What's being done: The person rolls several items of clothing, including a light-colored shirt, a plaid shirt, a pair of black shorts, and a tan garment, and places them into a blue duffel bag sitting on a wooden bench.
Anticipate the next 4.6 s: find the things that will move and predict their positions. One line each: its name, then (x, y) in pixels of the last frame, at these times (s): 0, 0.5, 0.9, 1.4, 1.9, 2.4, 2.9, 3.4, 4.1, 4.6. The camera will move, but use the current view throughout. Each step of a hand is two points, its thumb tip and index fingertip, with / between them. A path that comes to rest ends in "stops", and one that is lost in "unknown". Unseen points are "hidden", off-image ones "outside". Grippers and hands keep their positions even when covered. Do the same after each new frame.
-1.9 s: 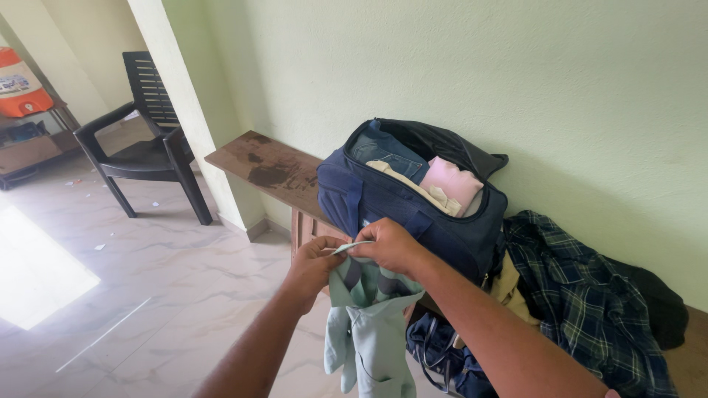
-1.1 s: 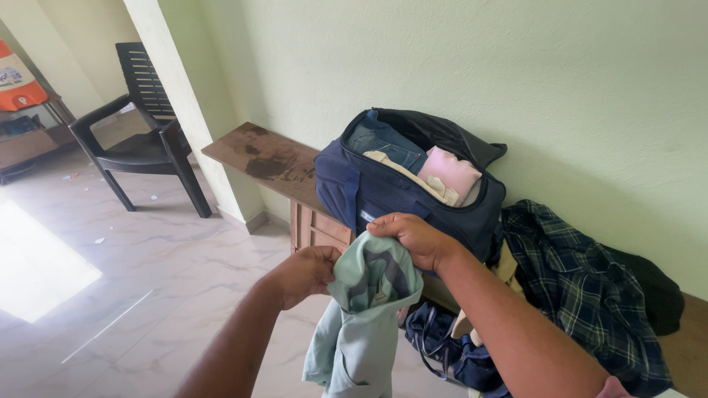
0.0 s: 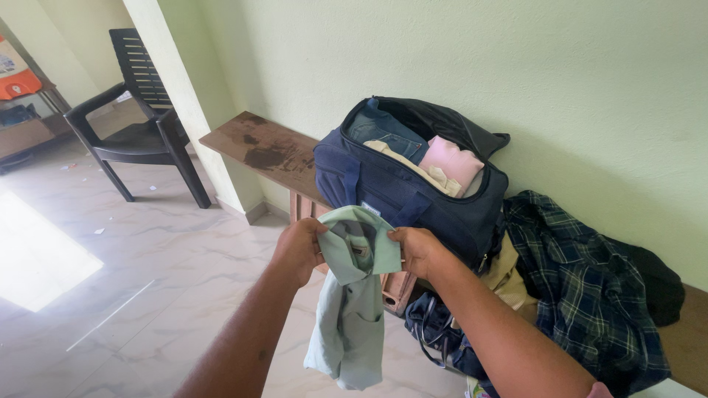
mint green button-up shirt: (354, 298) (363, 303) (371, 303) (349, 299) (354, 294) (371, 300) (338, 285) (330, 269) stops
left hand: (320, 225)/(329, 225) (324, 231)/(328, 231) (343, 233)/(336, 232) (333, 230)/(323, 226) (308, 242)/(304, 238) (323, 285)/(333, 267) (299, 228)/(293, 223) (318, 197)/(312, 192) (323, 183)/(317, 181) (298, 189)/(291, 185)
right hand: (388, 232)/(380, 234) (377, 218)/(363, 233) (383, 202)/(381, 209) (383, 222)/(379, 213) (372, 223)/(361, 218) (381, 209)/(371, 209) (394, 226)/(386, 213) (385, 228)/(388, 216) (354, 253)/(348, 216) (373, 251)/(364, 226)

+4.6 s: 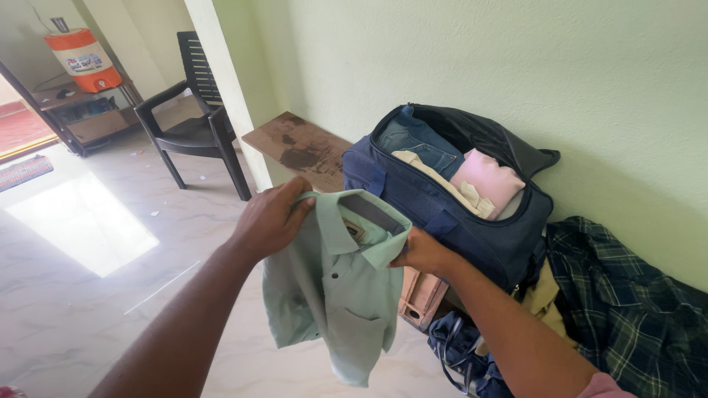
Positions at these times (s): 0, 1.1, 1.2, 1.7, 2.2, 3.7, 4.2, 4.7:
mint green button-up shirt: (337, 282) (351, 283) (352, 284) (356, 286) (356, 279) (364, 296) (354, 271) (370, 283)
left hand: (310, 199)/(305, 194) (292, 221)/(276, 218) (297, 223)/(278, 216) (302, 230)/(312, 226) (318, 243)/(320, 212) (365, 256)/(358, 204) (340, 222)/(358, 194) (340, 227)/(346, 223)
right hand: (388, 266)/(381, 240) (384, 216)/(412, 226) (385, 212)/(406, 226) (395, 205)/(404, 203) (393, 232)/(382, 209) (362, 254)/(360, 208) (371, 228)/(379, 202) (377, 227)/(377, 204)

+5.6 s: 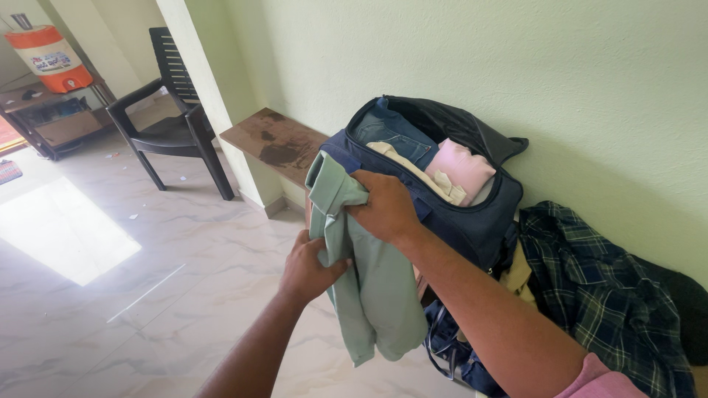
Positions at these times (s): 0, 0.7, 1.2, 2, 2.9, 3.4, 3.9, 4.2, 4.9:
mint green button-up shirt: (371, 265) (333, 271) (349, 267) (350, 266) (347, 275) (346, 260) (341, 269) (332, 297) (352, 284)
left hand: (344, 263)/(333, 246) (279, 236)/(282, 232) (274, 250)/(286, 241) (316, 247)/(327, 240) (321, 197)/(324, 178) (338, 230)/(332, 225) (327, 216)/(327, 219) (333, 216)/(335, 227) (340, 245)/(321, 206)
right hand: (342, 202)/(344, 186) (380, 213)/(368, 198) (366, 218)/(358, 195) (372, 209)/(355, 184) (343, 226)/(333, 193) (344, 212)/(342, 181) (358, 184)/(385, 156) (346, 268)/(325, 202) (340, 233)/(326, 217)

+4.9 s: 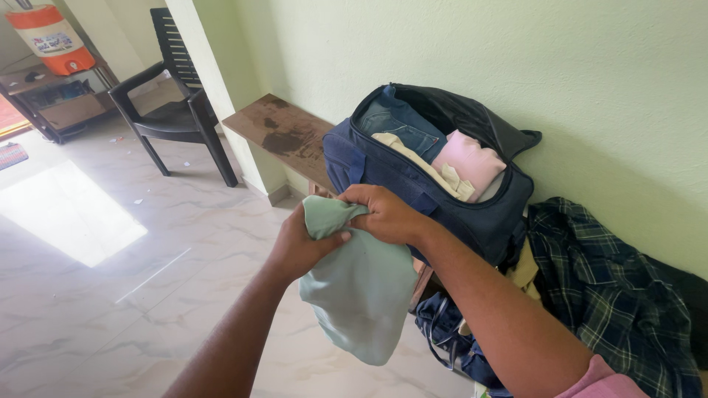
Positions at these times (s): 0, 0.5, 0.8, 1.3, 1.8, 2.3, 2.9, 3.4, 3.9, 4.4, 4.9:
mint green button-up shirt: (356, 276) (340, 275) (340, 270) (341, 233) (340, 249) (338, 260) (344, 250) (335, 255) (326, 243) (329, 253) (330, 237)
left hand: (345, 237)/(325, 196) (331, 213)/(327, 204) (331, 208)/(280, 216) (318, 211)/(333, 217) (320, 222)/(340, 220) (313, 208)/(322, 210) (316, 207)/(311, 207) (317, 208)/(313, 196) (290, 209)/(333, 210) (307, 212)/(331, 217) (298, 208)/(322, 213)
right hand: (345, 224)/(331, 208) (342, 240)/(343, 218) (344, 213)/(354, 212) (349, 202)/(341, 205) (336, 216)/(329, 216) (325, 229)/(333, 217) (338, 231)/(338, 204) (343, 231)/(334, 207) (340, 211)/(322, 217) (318, 240)/(327, 222) (340, 229)/(332, 214)

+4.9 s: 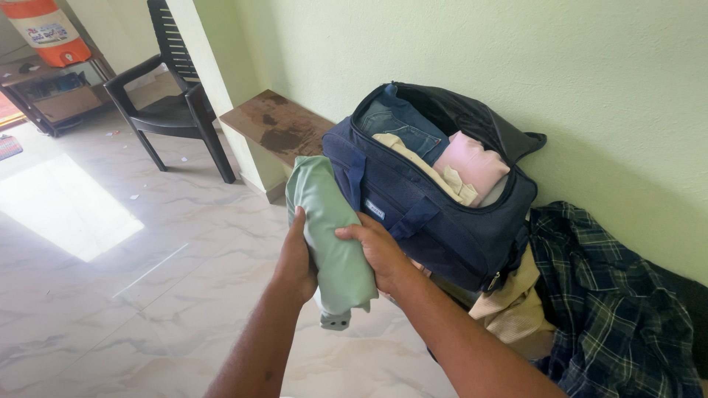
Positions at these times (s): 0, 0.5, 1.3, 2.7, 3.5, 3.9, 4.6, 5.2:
mint green button-up shirt: (330, 238) (317, 232) (322, 228) (390, 139) (432, 155) (423, 145) (429, 146) (429, 151)
left hand: (298, 208)/(323, 213) (292, 217)/(317, 214) (305, 208)/(321, 212) (344, 81)/(351, 93) (429, 143)/(436, 124) (423, 157)/(433, 136) (431, 162)/(440, 136) (506, 184)/(517, 151)
right hand: (340, 230)/(333, 214) (335, 224)/(350, 212) (329, 230)/(330, 209) (397, 155)/(417, 119) (432, 141)/(443, 139) (421, 153)/(443, 138) (425, 158)/(451, 143) (535, 190)/(537, 191)

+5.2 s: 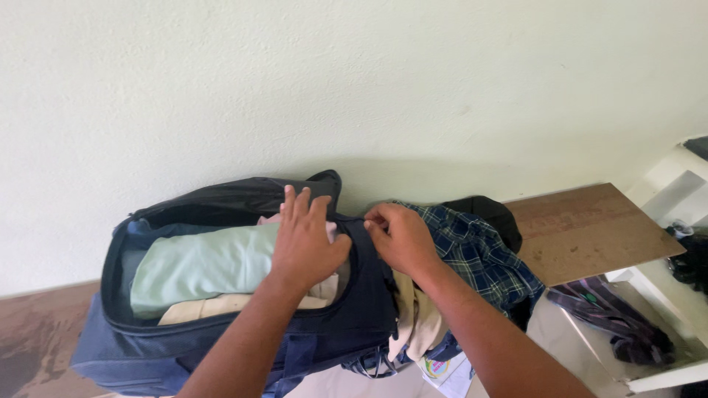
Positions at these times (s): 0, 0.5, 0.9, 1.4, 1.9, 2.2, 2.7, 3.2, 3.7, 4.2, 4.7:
dark blue plaid shirt: (473, 265) (482, 256) (471, 259) (474, 250) (486, 260) (493, 289) (470, 366) outside outside outside outside
left hand: (341, 235)/(324, 196) (431, 241)/(421, 232) (412, 249)/(406, 241) (432, 207)/(426, 185) (448, 204)/(439, 172) (438, 236)/(433, 196) (405, 311)/(381, 274) outside outside outside outside
right hand: (368, 224)/(368, 220) (439, 242)/(437, 234) (451, 256)/(447, 244) (445, 244)/(463, 199) (467, 221)/(463, 219) (468, 232)/(475, 232) (467, 313)/(462, 300) (401, 324)/(386, 319) (324, 387)/(301, 359) outside outside

